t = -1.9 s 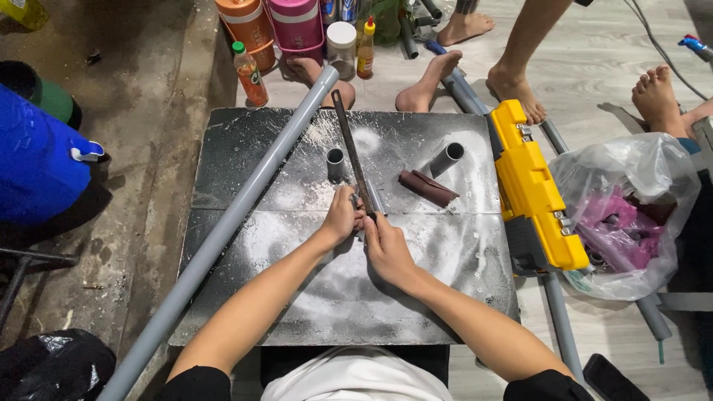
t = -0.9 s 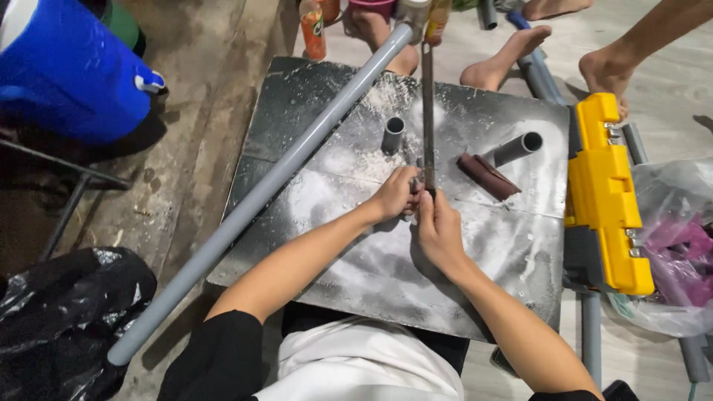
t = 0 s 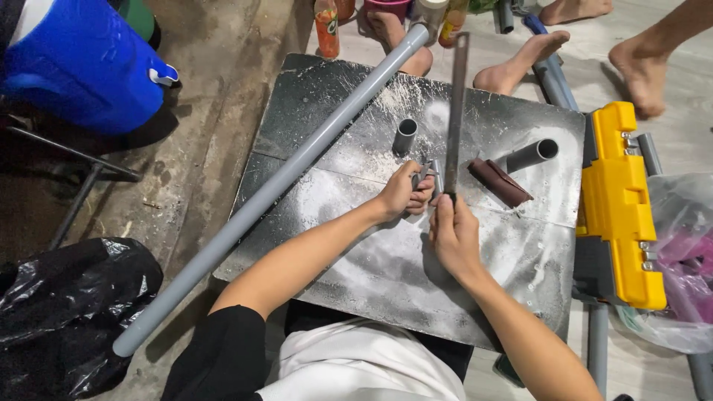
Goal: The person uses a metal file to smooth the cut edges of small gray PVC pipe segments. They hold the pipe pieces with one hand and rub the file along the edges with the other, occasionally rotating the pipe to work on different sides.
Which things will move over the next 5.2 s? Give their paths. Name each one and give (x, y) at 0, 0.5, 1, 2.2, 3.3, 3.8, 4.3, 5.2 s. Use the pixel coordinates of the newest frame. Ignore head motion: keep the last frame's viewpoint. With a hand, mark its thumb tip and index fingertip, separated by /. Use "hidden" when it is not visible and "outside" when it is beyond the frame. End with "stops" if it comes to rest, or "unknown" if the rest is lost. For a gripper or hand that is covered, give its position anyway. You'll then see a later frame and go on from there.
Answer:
long metal file with black handle: (455, 125) (432, 132) (432, 130) (431, 131) (431, 131) (446, 122) (431, 130) (426, 134)
right hand: (448, 198)/(432, 207) (432, 202)/(419, 215) (435, 202)/(420, 215) (431, 199)/(419, 216) (428, 200)/(421, 217) (438, 197)/(426, 209) (429, 203)/(419, 223) (428, 205)/(416, 219)

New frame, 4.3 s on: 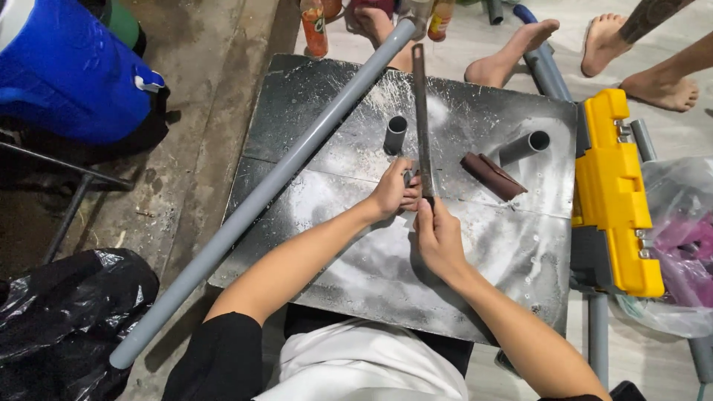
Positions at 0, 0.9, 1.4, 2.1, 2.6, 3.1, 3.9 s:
long metal file with black handle: (422, 129) (417, 134) (418, 133) (415, 134) (411, 137) (400, 149) (412, 143)
small cut gray PVC piece: (408, 177) (405, 177) (405, 177) (406, 175) (402, 169) (387, 158) (396, 165)
left hand: (416, 163)/(413, 179) (411, 157)/(410, 177) (411, 156)/(410, 177) (411, 156)/(411, 177) (406, 153)/(404, 171) (386, 136)/(387, 159) (403, 147)/(399, 169)
right hand: (423, 202)/(413, 222) (421, 203)/(411, 218) (420, 202)/(408, 215) (418, 203)/(408, 216) (415, 202)/(408, 211) (413, 214)/(405, 227) (417, 208)/(408, 221)

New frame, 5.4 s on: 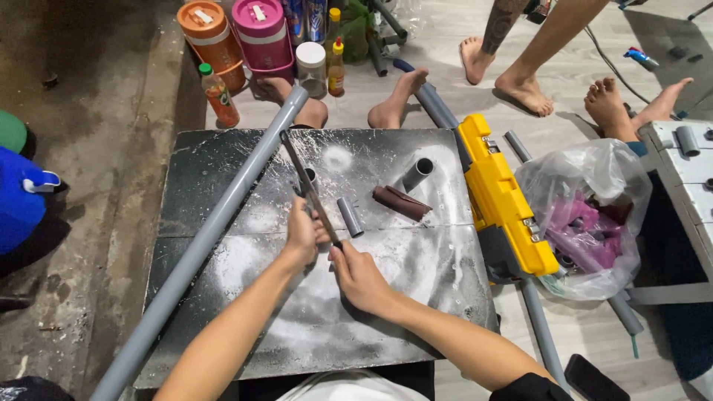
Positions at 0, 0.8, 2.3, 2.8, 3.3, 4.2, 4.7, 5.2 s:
long metal file with black handle: (311, 194) (370, 166) (366, 165) (360, 169) (342, 173) (331, 174) (320, 179) (320, 183)
small cut gray PVC piece: (304, 200) (313, 224) (309, 212) (313, 212) (320, 220) (326, 216) (323, 221) (324, 225)
left hand: (308, 193)/(314, 212) (284, 195)/(331, 217) (337, 222)/(317, 217) (337, 226)/(320, 218) (332, 211)/(326, 212) (313, 206)/(337, 211) (299, 201)/(331, 220) (304, 206)/(336, 224)
right hand: (333, 249)/(330, 263) (368, 237)/(357, 243) (358, 235)/(352, 242) (355, 236)/(350, 244) (347, 239)/(342, 247) (350, 240)/(338, 251) (341, 241)/(333, 253) (338, 243)/(334, 260)

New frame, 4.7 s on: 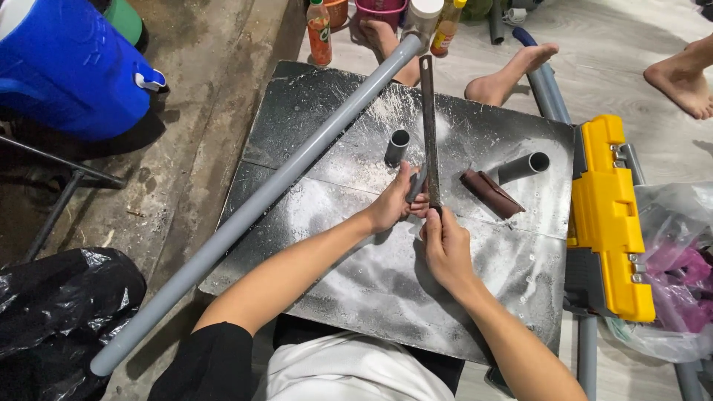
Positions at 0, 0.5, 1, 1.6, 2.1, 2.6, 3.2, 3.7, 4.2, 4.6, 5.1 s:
long metal file with black handle: (430, 140) (428, 144) (423, 147) (429, 152) (424, 152) (426, 153) (415, 160) (426, 151) (412, 150) (420, 154) (432, 145)
small cut gray PVC piece: (417, 184) (414, 189) (411, 190) (416, 197) (414, 197) (415, 195) (405, 174) hidden hidden hidden (415, 196)
left hand: (400, 157)/(423, 186) (401, 164)/(425, 191) (403, 167)/(418, 203) (411, 180)/(417, 219) (404, 174)/(415, 212) (406, 173)/(414, 210) (393, 157)/(409, 192) (407, 173)/(412, 207) (394, 157)/(404, 195) (406, 178)/(412, 208) (405, 178)/(419, 214)
right hand: (432, 210)/(418, 219) (428, 211)/(417, 226) (426, 218)/(415, 227) (422, 220)/(410, 231) (421, 219)/(410, 233) (423, 223)/(411, 235) (417, 227)/(405, 242) (420, 219)/(410, 234) (415, 218)/(405, 232) (419, 220)/(411, 233) (430, 219)/(415, 230)

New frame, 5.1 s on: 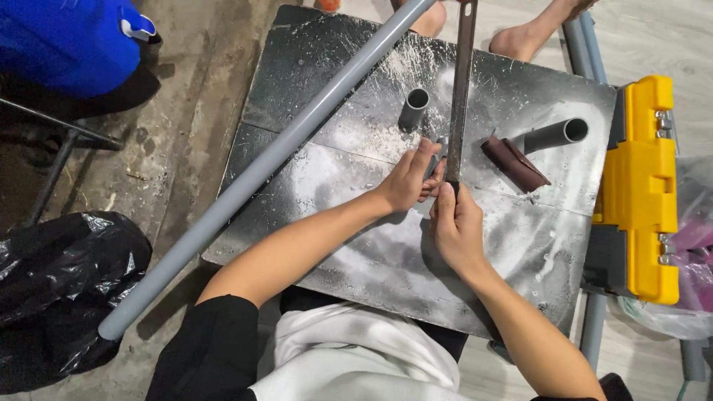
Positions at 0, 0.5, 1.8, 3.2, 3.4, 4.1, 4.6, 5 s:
long metal file with black handle: (459, 98) (459, 99) (453, 99) (494, 105) (489, 106) (556, 86) (548, 84) (558, 95)
small cut gray PVC piece: (435, 159) (438, 158) (430, 162) (423, 168) (421, 166) (437, 150) (440, 159) (437, 165)
short gray PVC pipe segment: (413, 110) (413, 110) (413, 110) (413, 110) (413, 110) (397, 79) (383, 85) (383, 85)
left hand: (425, 138)/(438, 180) (429, 146)/(437, 184) (431, 137)/(430, 171) (417, 120)/(433, 167) (416, 120)/(430, 165) (447, 151)/(438, 136) (459, 169)/(452, 145) (446, 173)/(441, 150)
right hand: (450, 186)/(432, 198) (445, 185)/(428, 197) (455, 186)/(434, 196) (446, 181)/(453, 182) (444, 187)/(453, 182) (478, 174)/(483, 174) (474, 173)/(480, 173) (465, 171)/(486, 179)

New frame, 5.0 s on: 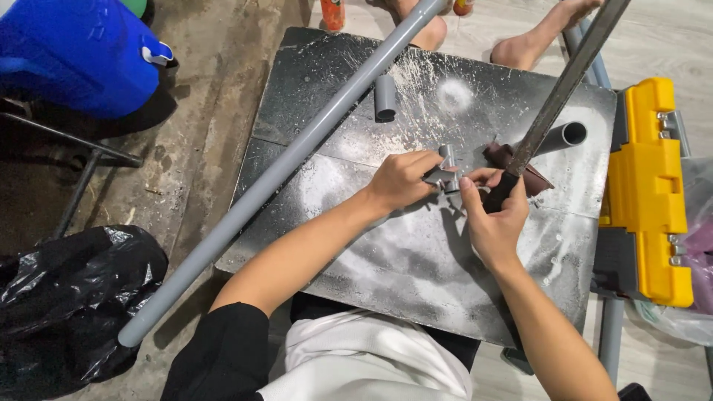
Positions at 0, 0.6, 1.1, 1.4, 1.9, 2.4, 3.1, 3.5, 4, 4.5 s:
long metal file with black handle: (551, 105) (534, 105) (531, 102) (525, 104) (527, 103) (527, 103) (534, 102) (601, 103) (532, 114) (464, 103)
small cut gray PVC piece: (439, 175) (443, 179) (448, 179) (448, 179) (446, 178) (446, 177) (444, 180) (468, 167) (440, 155) (440, 152)
left hand: (449, 183)/(443, 160) (431, 163)/(443, 164) (437, 158)/(442, 166) (443, 160)/(439, 167) (443, 159)/(437, 164) (445, 158)/(438, 165) (439, 165)/(443, 164) (459, 171)/(464, 148) (448, 159)/(450, 148) (443, 161)/(454, 148)
right hand: (465, 180)/(486, 187) (460, 184)/(481, 188) (462, 183)/(478, 185) (465, 185)/(476, 185) (460, 182)/(478, 185) (456, 184)/(478, 187) (462, 179)/(483, 183) (497, 164)/(516, 174) (509, 173)/(491, 176) (464, 186)/(444, 190)

